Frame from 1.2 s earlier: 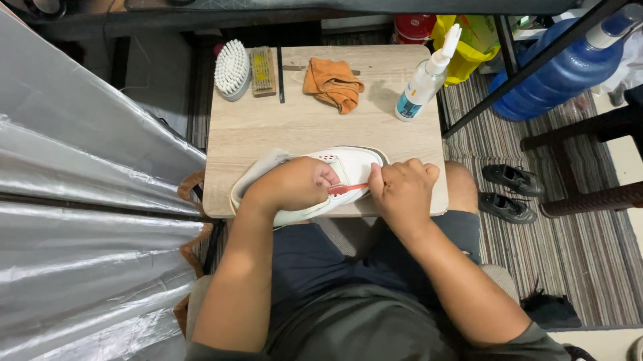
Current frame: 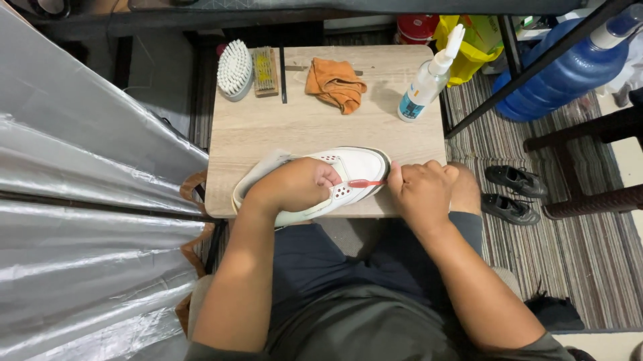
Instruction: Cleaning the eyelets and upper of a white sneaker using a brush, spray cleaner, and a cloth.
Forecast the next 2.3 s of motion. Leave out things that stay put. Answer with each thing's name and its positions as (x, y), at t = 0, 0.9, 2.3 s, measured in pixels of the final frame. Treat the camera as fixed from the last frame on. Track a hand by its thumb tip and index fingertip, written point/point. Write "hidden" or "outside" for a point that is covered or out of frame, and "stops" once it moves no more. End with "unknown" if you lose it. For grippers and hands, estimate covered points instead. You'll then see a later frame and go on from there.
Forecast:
red toothbrush: (368, 183) (363, 208) (363, 188)
right hand: (394, 165)/(404, 186) (382, 201)/(394, 212) (389, 184)/(397, 204)

